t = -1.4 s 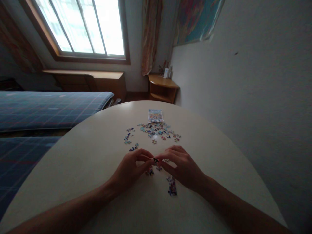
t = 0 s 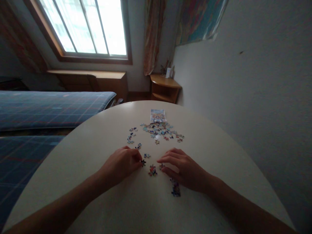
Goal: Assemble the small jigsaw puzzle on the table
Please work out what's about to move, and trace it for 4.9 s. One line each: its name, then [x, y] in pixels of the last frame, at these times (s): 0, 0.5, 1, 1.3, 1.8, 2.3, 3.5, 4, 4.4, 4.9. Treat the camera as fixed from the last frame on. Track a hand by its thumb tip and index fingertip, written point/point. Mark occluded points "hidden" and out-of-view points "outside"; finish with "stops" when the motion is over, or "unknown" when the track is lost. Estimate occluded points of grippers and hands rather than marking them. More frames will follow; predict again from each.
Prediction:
dark patterned puzzle piece: [143, 162] [146, 160] [146, 160] [146, 159] [146, 159] hidden [148, 162] [149, 166] [147, 165] [146, 166]
blue and white puzzle piece: [147, 156] [147, 156] [147, 156] [148, 154] [150, 150] stops
left hand: [140, 163]/[141, 162] [143, 161]/[144, 161] [144, 163]/[146, 158] [145, 163]/[150, 157] [147, 160]/[153, 152] [149, 161]/[149, 161] [145, 167]/[148, 169] [146, 168]/[148, 169] [145, 166]/[146, 168] [150, 182]/[156, 180]
right hand: [162, 170]/[157, 165] [162, 170]/[157, 164] [162, 170]/[157, 164] [162, 171]/[157, 165] [162, 170]/[157, 165] [162, 171]/[158, 166] [167, 194]/[153, 177] [167, 194]/[153, 177] [167, 194]/[153, 177] [168, 170]/[164, 171]

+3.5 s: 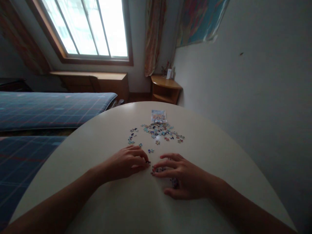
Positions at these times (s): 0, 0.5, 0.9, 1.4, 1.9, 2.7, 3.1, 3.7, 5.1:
left hand: [146, 167]/[148, 169] [147, 168]/[149, 170] [146, 167]/[147, 169] [150, 182]/[156, 180] [150, 182]/[156, 178] [145, 172]/[150, 169] [143, 169]/[144, 171] [148, 180]/[154, 177] [128, 138]/[130, 139]
right hand: [167, 195]/[154, 178] [167, 195]/[153, 177] [167, 194]/[153, 178] [168, 171]/[164, 172] [171, 171]/[168, 173] [172, 180]/[167, 165] [174, 183]/[168, 163] [173, 168]/[170, 162] [177, 151]/[172, 147]

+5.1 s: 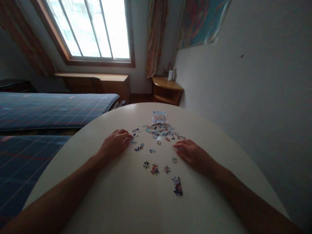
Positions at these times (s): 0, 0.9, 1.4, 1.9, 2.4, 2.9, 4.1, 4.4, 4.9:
left hand: [130, 138]/[132, 139] [131, 137]/[132, 136] [128, 138]/[132, 137] [140, 142]/[143, 140] [148, 138]/[152, 135] [147, 131]/[150, 133] [155, 138]/[159, 138] [154, 136]/[160, 134] [156, 138]/[158, 139]

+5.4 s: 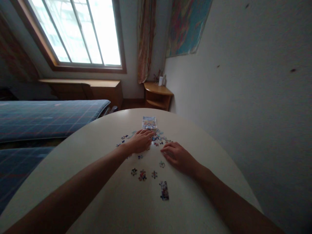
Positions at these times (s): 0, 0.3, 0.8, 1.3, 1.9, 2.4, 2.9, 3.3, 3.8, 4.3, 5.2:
light blue puzzle piece: hidden hidden hidden [164, 134] [142, 147] [141, 150] [144, 150] [144, 151] stops
left hand: [151, 140]/[156, 134] [154, 139]/[157, 134] [163, 138]/[163, 139] [161, 136]/[165, 134] [140, 148]/[142, 146] [140, 149]/[139, 149] [139, 152]/[141, 149] [140, 157]/[141, 153] [139, 157]/[140, 157] [139, 158]/[139, 158] [136, 159]/[140, 158]
right hand: [165, 155]/[161, 152] [165, 155]/[160, 152] [165, 155]/[161, 152] [166, 155]/[161, 153] [165, 154]/[160, 152] [160, 153]/[156, 150] [146, 151]/[145, 149] [147, 151]/[144, 150] [146, 152]/[145, 152] stops

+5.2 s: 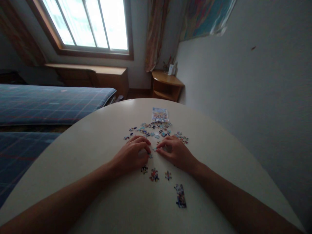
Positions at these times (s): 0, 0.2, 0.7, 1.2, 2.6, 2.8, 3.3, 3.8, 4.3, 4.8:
left hand: [146, 155]/[150, 154] [146, 154]/[149, 154] [148, 151]/[152, 148] [150, 157]/[157, 150] stops
right hand: [157, 150]/[157, 149] [157, 150]/[157, 149] [182, 124]/[180, 124] [180, 131]/[178, 130] [167, 149]/[155, 138] [167, 149]/[157, 144] [168, 145]/[163, 142] [171, 146]/[163, 142] [167, 144]/[161, 137] [167, 147]/[160, 144]

